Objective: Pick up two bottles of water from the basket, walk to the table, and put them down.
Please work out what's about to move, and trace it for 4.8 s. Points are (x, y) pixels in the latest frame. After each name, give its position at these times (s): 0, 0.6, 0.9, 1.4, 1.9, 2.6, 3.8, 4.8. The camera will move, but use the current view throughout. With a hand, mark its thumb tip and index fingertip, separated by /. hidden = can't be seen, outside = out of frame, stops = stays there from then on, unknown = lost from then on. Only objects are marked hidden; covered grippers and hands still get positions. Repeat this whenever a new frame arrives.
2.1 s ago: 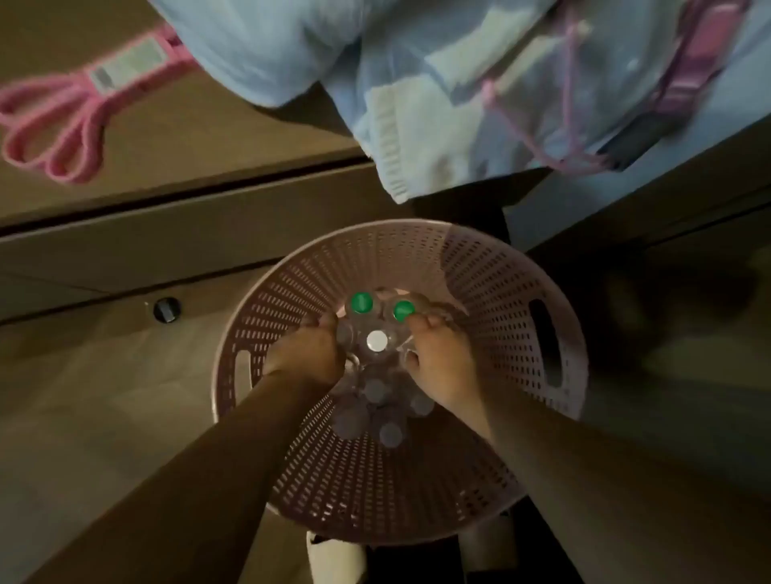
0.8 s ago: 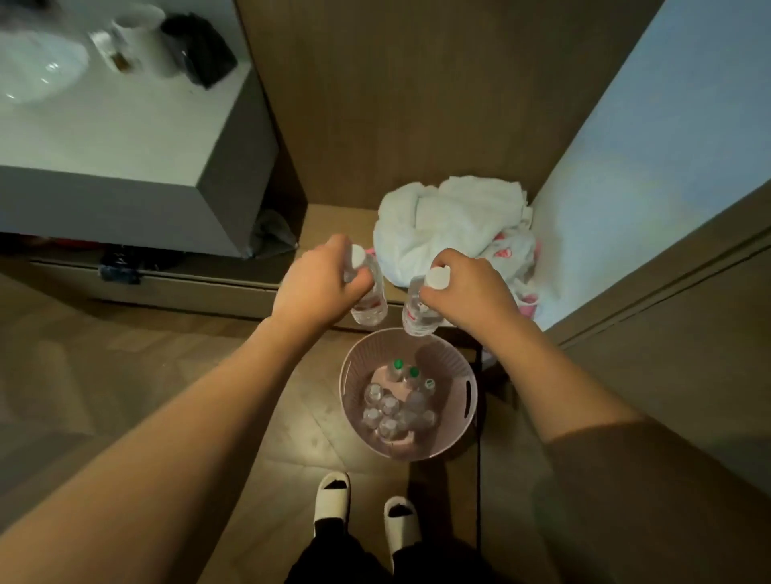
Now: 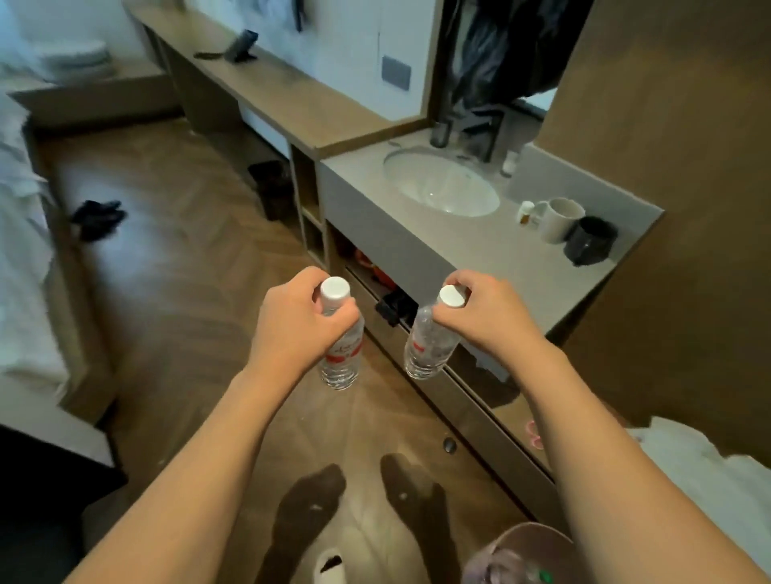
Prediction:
white-capped water bottle with red label: (340, 337) (181, 179) (157, 118) (108, 62) (96, 31) outside outside outside
white-capped water bottle with red label: (432, 336) (245, 179) (211, 119) (159, 72) (138, 41) outside outside outside
left hand: (350, 302)/(336, 298) (179, 152)/(170, 151) (151, 92)/(144, 95) (109, 45)/(101, 45) (96, 17)/(87, 16) outside outside outside
right hand: (432, 309)/(438, 296) (237, 159)/(241, 153) (202, 104)/(207, 100) (156, 58)/(161, 57) (133, 31)/(137, 29) outside outside outside

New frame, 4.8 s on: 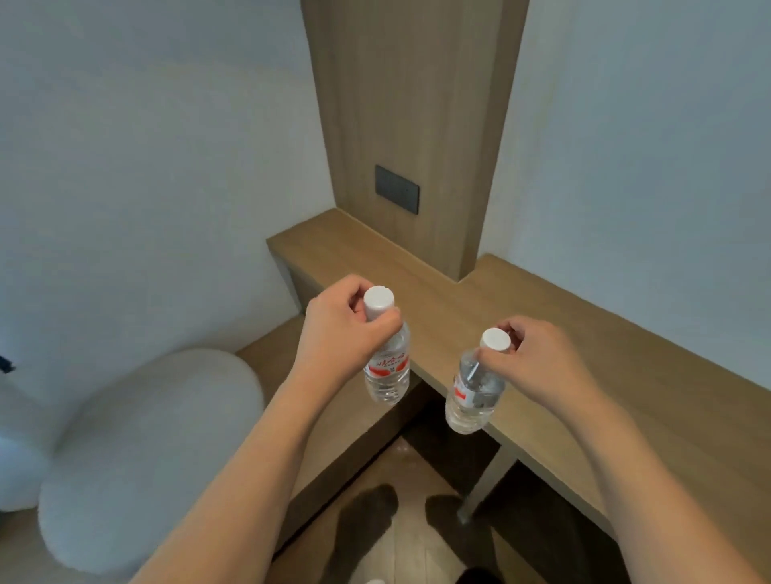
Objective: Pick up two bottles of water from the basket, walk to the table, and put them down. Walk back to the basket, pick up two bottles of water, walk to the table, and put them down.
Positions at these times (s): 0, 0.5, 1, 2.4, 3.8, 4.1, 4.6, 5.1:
white-capped water bottle with red label: (384, 349) (447, 239) (503, 229) (517, 203) hidden hidden hidden hidden
white-capped water bottle with red label: (477, 384) (518, 287) (530, 242) (550, 196) hidden hidden hidden hidden
left hand: (396, 309)/(382, 298) (458, 217)/(447, 214) (512, 209)/(504, 212) (581, 217)/(592, 199) unknown
right hand: (475, 352)/(485, 346) (521, 280)/(531, 284) (534, 248)/(540, 246) (618, 247)/(648, 238) unknown

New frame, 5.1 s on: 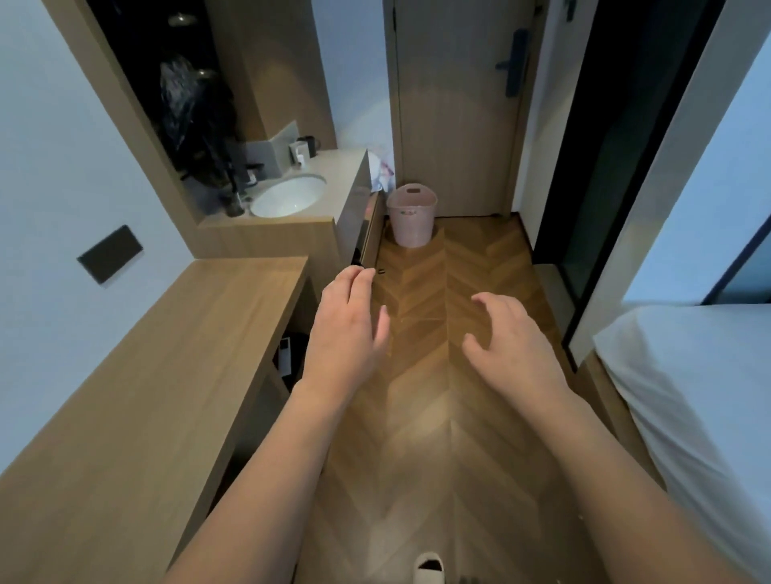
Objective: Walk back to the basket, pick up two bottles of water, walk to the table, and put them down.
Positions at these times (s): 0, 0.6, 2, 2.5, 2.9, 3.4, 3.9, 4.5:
green-capped water bottle: hidden hidden hidden (405, 201) (405, 201) (405, 201) (404, 181) (403, 155)
green-capped water bottle: hidden hidden hidden hidden (406, 212) (406, 212) (404, 214) (404, 150)
left hand: (384, 308)/(369, 271) (470, 157)/(462, 140) (467, 74)/(462, 68) (427, 79)/(422, 76) (404, 104)/(398, 104) (401, 176)/(395, 180) (400, 216)/(396, 217) (403, 152)/(399, 156)
right hand: (465, 332)/(474, 292) (509, 170)/(517, 150) (488, 78)/(489, 70) (445, 81)/(441, 76) (417, 103)/(410, 103) (402, 176)/(398, 178) (403, 215)/(399, 215) (403, 152)/(402, 148)

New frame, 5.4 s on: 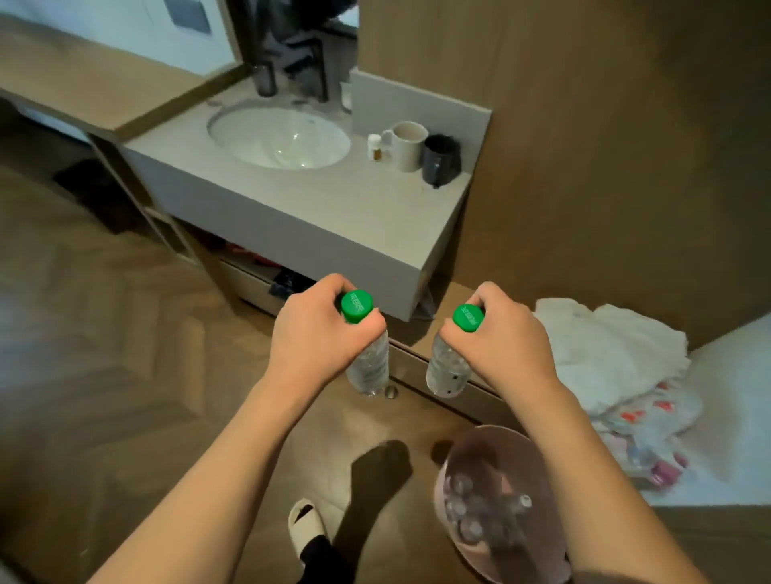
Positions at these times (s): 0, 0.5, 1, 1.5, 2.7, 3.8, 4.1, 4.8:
green-capped water bottle: (366, 347) (83, 242) outside outside outside outside outside outside
green-capped water bottle: (453, 354) (154, 226) outside outside outside outside outside outside
left hand: (379, 310)/(362, 300) (69, 197)/(48, 203) outside outside outside outside outside outside
right hand: (444, 321)/(469, 316) (145, 198)/(166, 190) outside outside outside outside outside outside

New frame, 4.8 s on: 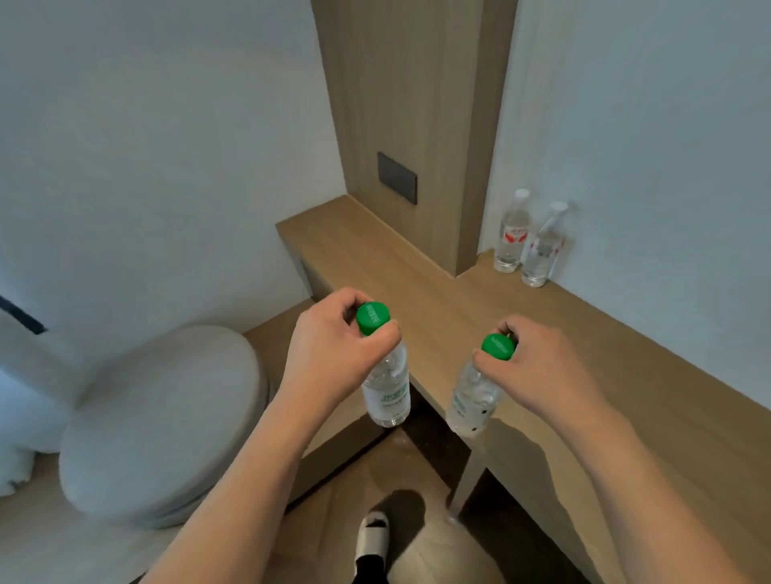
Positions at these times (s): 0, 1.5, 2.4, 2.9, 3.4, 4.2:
green-capped water bottle: (383, 368) (575, 254) (578, 243) (578, 243) hidden hidden
green-capped water bottle: (479, 387) (603, 257) (599, 267) (599, 267) hidden hidden
left hand: (394, 324)/(380, 319) (600, 217)/(589, 211) (592, 216)/(605, 203) outside unknown
right hand: (471, 353)/(488, 349) (607, 237)/(618, 236) (624, 249)/(663, 234) outside unknown

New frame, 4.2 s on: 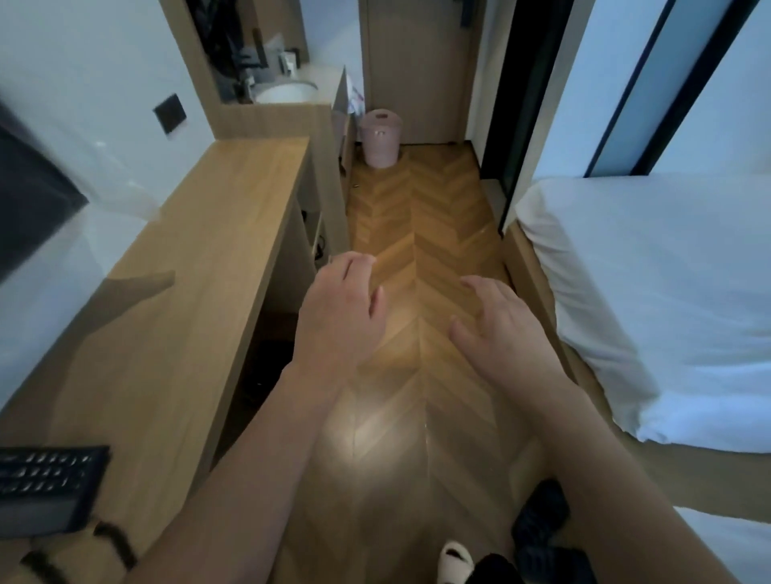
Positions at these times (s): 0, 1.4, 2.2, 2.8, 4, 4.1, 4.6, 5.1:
left hand: (381, 289)/(370, 261) (437, 69)/(434, 60) (407, 23)/(405, 18) (398, 17)/(395, 14) (376, 45)/(371, 46) (380, 53)/(375, 54) (381, 121)/(377, 123) (386, 130)/(381, 133)
right hand: (453, 316)/(461, 274) (463, 73)/(467, 63) (430, 28)/(432, 22) (417, 17)/(419, 13) (380, 46)/(375, 47) (380, 54)/(375, 56) (379, 123)/(376, 125) (378, 130)/(375, 133)

